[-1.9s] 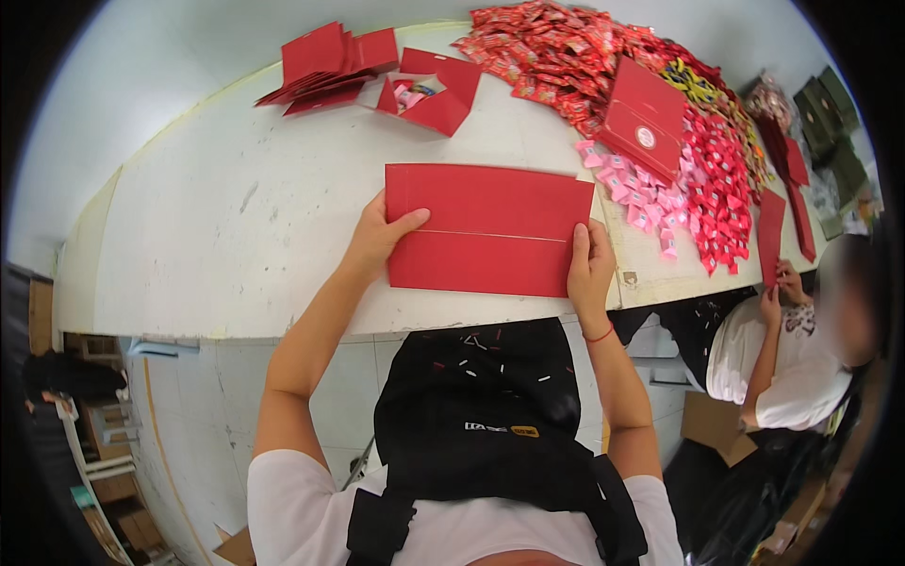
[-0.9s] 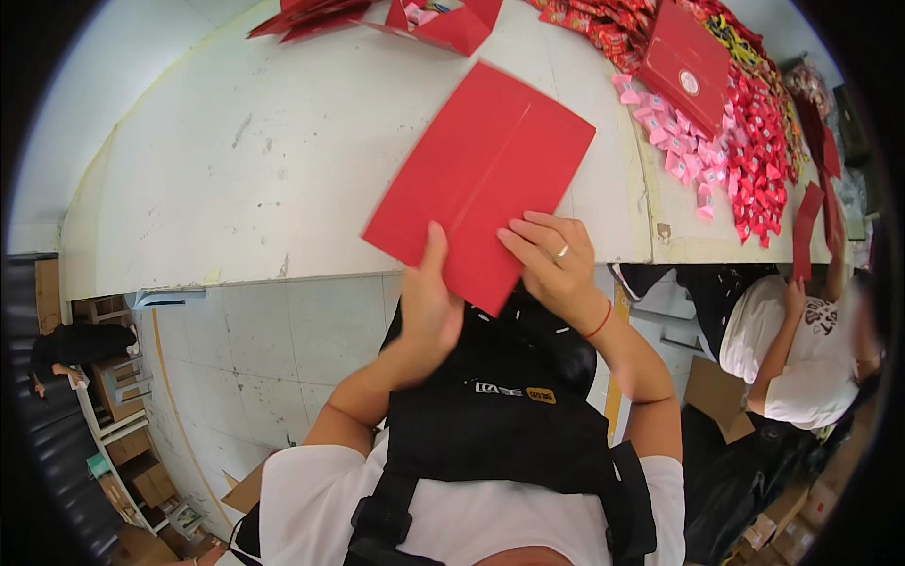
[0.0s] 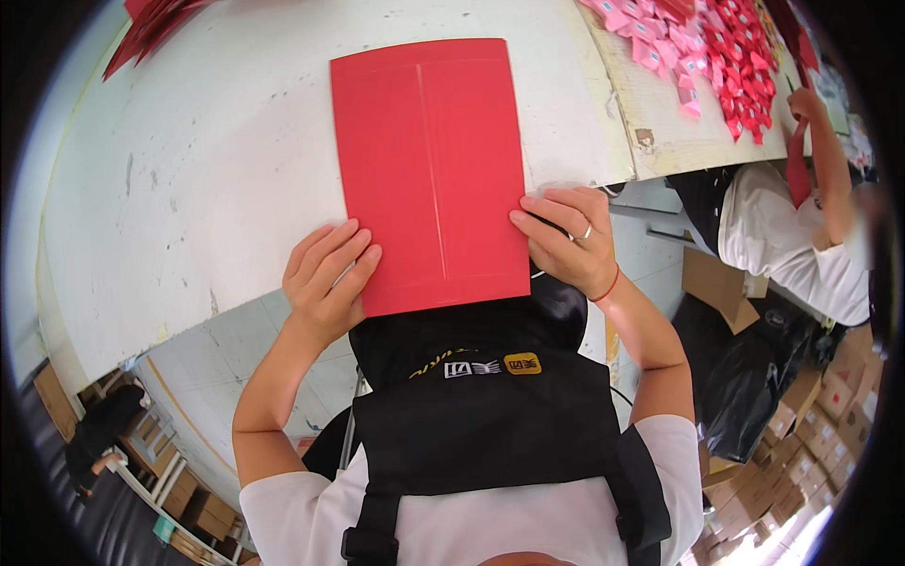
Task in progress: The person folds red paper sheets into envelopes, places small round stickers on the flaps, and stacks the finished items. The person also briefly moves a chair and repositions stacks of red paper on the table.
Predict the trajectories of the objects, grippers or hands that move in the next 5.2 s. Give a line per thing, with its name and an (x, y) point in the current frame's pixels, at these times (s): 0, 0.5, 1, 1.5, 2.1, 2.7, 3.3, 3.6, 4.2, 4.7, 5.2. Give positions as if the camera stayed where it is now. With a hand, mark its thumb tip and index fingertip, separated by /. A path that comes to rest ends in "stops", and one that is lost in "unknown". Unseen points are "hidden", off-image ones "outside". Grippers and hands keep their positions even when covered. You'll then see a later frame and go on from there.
red paper sheet: (431, 177) (432, 178) (431, 176) (422, 117) (409, 100) (437, 88) (392, 131) (403, 73) (414, 163) (430, 164) (429, 170)
left hand: (358, 260)/(376, 249) (362, 261)/(378, 251) (361, 252)/(364, 240) (378, 195)/(321, 153) (507, 132)/(508, 81) (443, 139)/(435, 82) (399, 85)/(386, 56) (300, 101)/(304, 89) (357, 256)/(306, 218) (362, 284)/(328, 262) (371, 274)/(386, 251)
right hand: (533, 219)/(516, 215) (542, 225)/(522, 210) (540, 226)/(525, 207) (507, 191)/(533, 138) (516, 156)/(531, 101) (499, 196)/(482, 175) (474, 228)/(482, 214) (455, 282)/(474, 267) (464, 257)/(459, 230) (480, 251)/(464, 225) (504, 248)/(505, 234)

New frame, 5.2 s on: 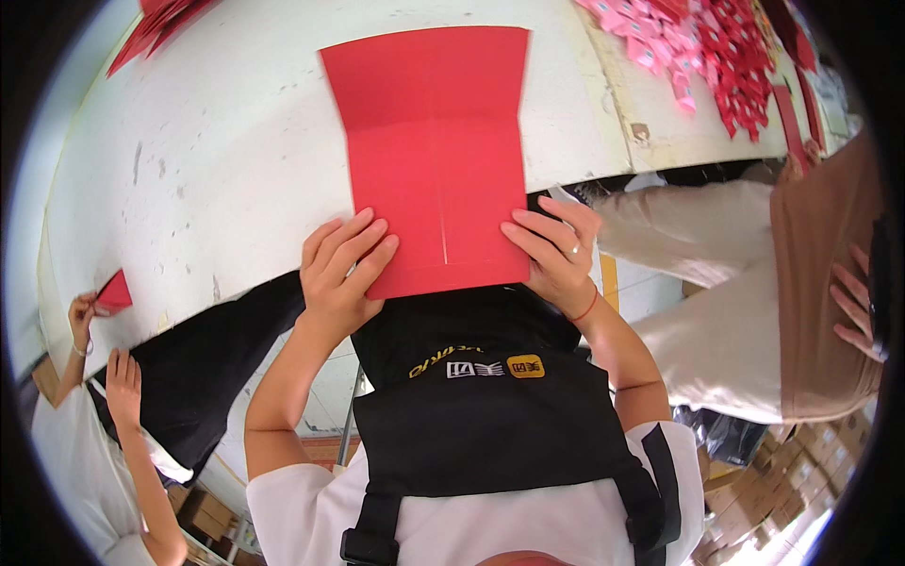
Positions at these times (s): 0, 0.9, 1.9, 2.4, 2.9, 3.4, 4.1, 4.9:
red paper sheet: (436, 163) (435, 163) (435, 114) (418, 93) (428, 95) (437, 120) (432, 113) (436, 132)
left hand: (376, 263)/(392, 239) (381, 270)/(385, 244) (394, 186)/(356, 155) (414, 160)/(432, 101) (479, 112)/(475, 106) (450, 204)/(438, 181) (453, 176)/(439, 175) (371, 200)/(362, 192)
right hand: (506, 240)/(507, 225) (507, 238)/(524, 208) (519, 178)/(541, 156) (495, 158)/(512, 135) (507, 202)/(490, 132) (498, 200)/(490, 161) (474, 176)/(491, 169) (505, 185)/(511, 169)

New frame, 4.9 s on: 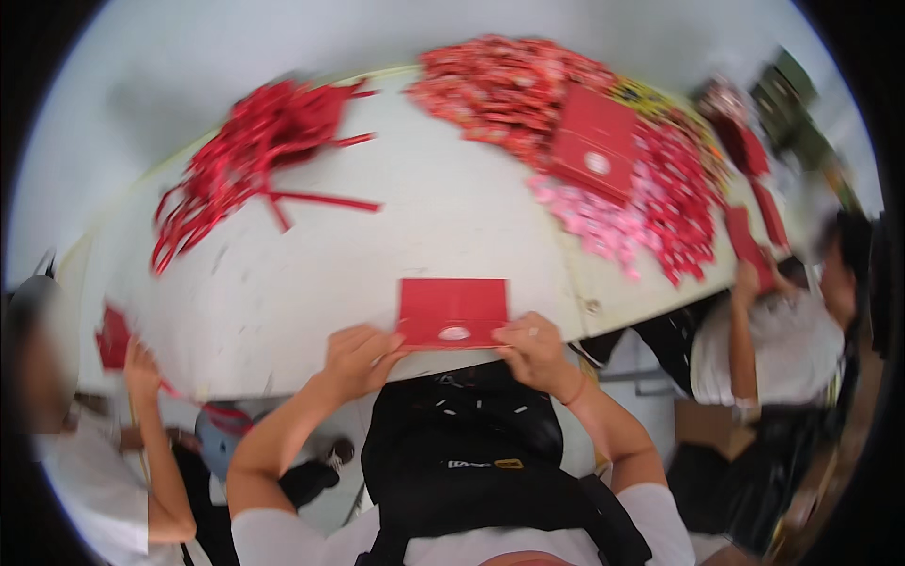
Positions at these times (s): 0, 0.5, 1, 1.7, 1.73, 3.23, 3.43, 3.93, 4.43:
red paper sheet: (452, 311) (460, 327) (445, 315) (414, 305) (413, 305) (425, 328) (428, 328) (430, 304) (429, 289)
left hand: (405, 350)/(401, 343) (369, 364)/(393, 340) (429, 350)/(443, 334) (438, 341)/(437, 333) (439, 342)/(436, 335) (437, 327)/(442, 321) (432, 328)/(434, 322) (444, 384)/(444, 368) (434, 354)/(434, 348)
right hand: (494, 349)/(499, 338) (499, 384)/(530, 341) (508, 348)/(506, 329) (506, 335)/(504, 302) (506, 336)/(502, 305) (463, 324)/(465, 321) (475, 334)/(478, 332) (513, 395)/(501, 389) (469, 353)/(463, 346)

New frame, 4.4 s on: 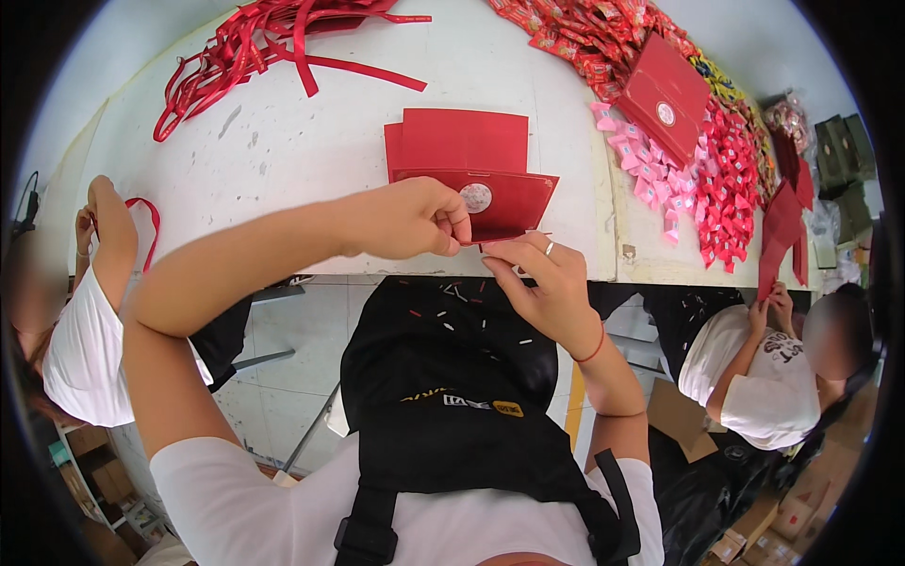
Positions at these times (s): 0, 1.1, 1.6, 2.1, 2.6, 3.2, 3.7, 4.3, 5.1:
red paper sheet: (467, 177) (473, 180) (459, 176) (466, 239) (452, 238) (453, 244) (326, 161) (322, 173) (322, 173)
red paper sheet: hidden hidden hidden hidden hidden hidden (460, 240) (460, 255) (478, 260)
left hand: (454, 254)/(455, 248) (466, 121)/(467, 113) (472, 104)/(475, 84) (420, 166)/(428, 152) (428, 177)/(440, 168) (422, 163)/(442, 156) (368, 103)/(374, 87) (420, 184)/(431, 168) (446, 186)/(459, 175)
right hand: (493, 262)/(490, 251) (547, 321)/(551, 322) (511, 159)/(511, 148) (457, 189)/(469, 183) (473, 177)/(470, 164) (535, 248)/(542, 240) (482, 212)/(485, 203) (459, 217)/(452, 188) (477, 165)/(477, 163)

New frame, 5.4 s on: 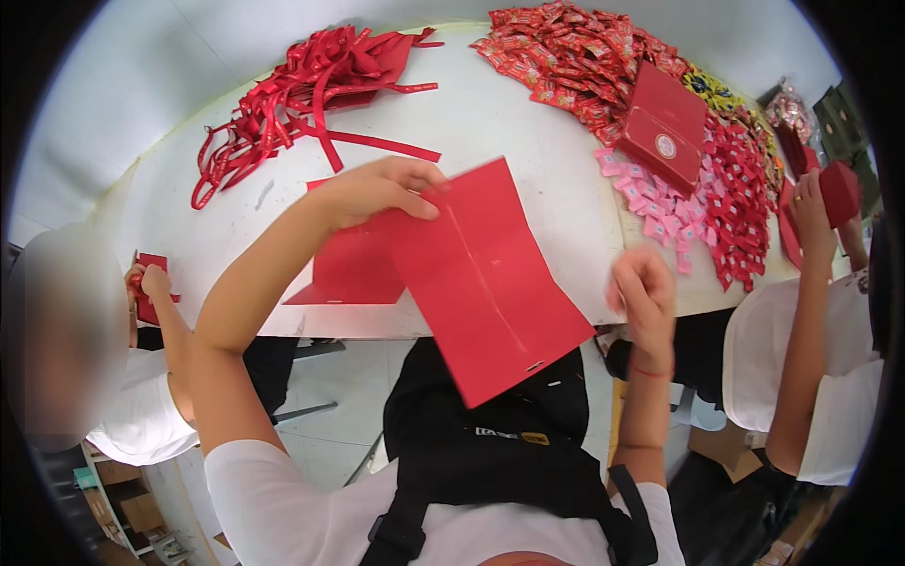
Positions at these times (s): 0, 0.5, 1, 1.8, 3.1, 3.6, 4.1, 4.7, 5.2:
red paper sheet: (351, 266) (351, 266) (351, 266) (451, 65) (419, 47) stops
red paper sheet: (481, 280) (366, 227) (348, 270) (416, 78) (419, 47) stops
small stack of red paper sheets: hidden hidden hidden hidden (692, 90) (524, 227) (496, 231) (557, 238) (538, 279)
red paper sheet with round emblem: hidden hidden hidden (673, 123) (692, 90) (523, 228) (494, 233) (359, 165) (370, 187)
left hand: (428, 213)/(442, 194) (315, 280)/(310, 259) (317, 341)/(329, 317) (369, 96)/(368, 88) (469, 178)/(433, 122) (449, 222)/(431, 184) (416, 207)/(412, 198) (291, 168)/(285, 161) (479, 282)/(473, 270)
right hand: (614, 267)/(610, 274) (482, 278)/(499, 212) (375, 209)/(375, 194) (617, 154)/(646, 120) (740, 188)/(740, 186) (591, 253)/(590, 231) (585, 249)/(584, 247) (639, 259)/(632, 245) (604, 298)/(604, 277)

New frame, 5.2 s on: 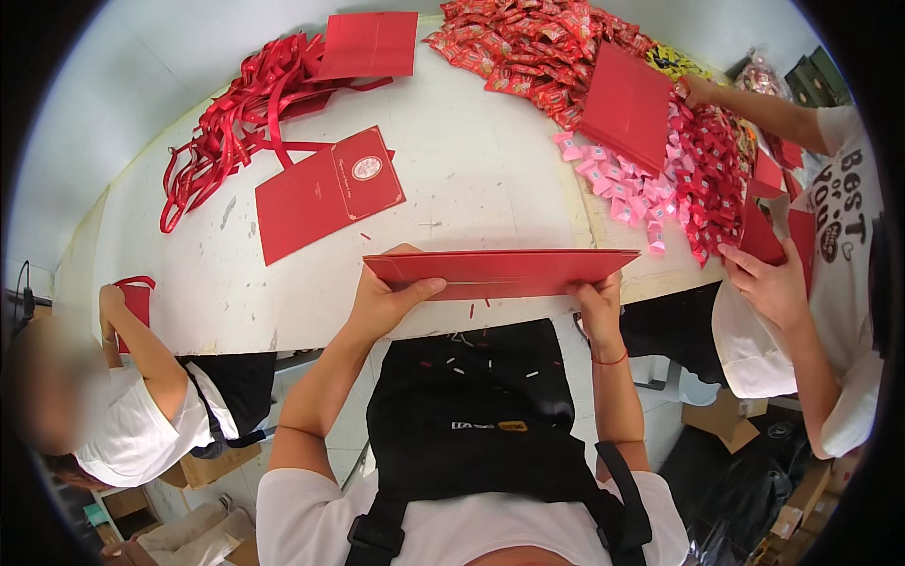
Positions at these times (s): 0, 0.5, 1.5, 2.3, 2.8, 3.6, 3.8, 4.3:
small stack of red paper sheets: (502, 272) (454, 203) (474, 289) (474, 276) (485, 251) (471, 247) (480, 254) (482, 252)
left hand: (440, 281)/(433, 269) (406, 249)/(403, 230) (407, 345)/(433, 333) (422, 331)/(423, 309) (448, 266)/(476, 226) (511, 275)/(522, 239) (473, 265)/(468, 213) (458, 267)/(468, 252)
right hand: (575, 284)/(572, 262) (490, 315)/(473, 286) (539, 333)/(529, 329) (537, 326)/(548, 309) (524, 295)/(543, 290) (519, 289)/(540, 275) (520, 291)/(541, 280) (521, 296)/(543, 296)

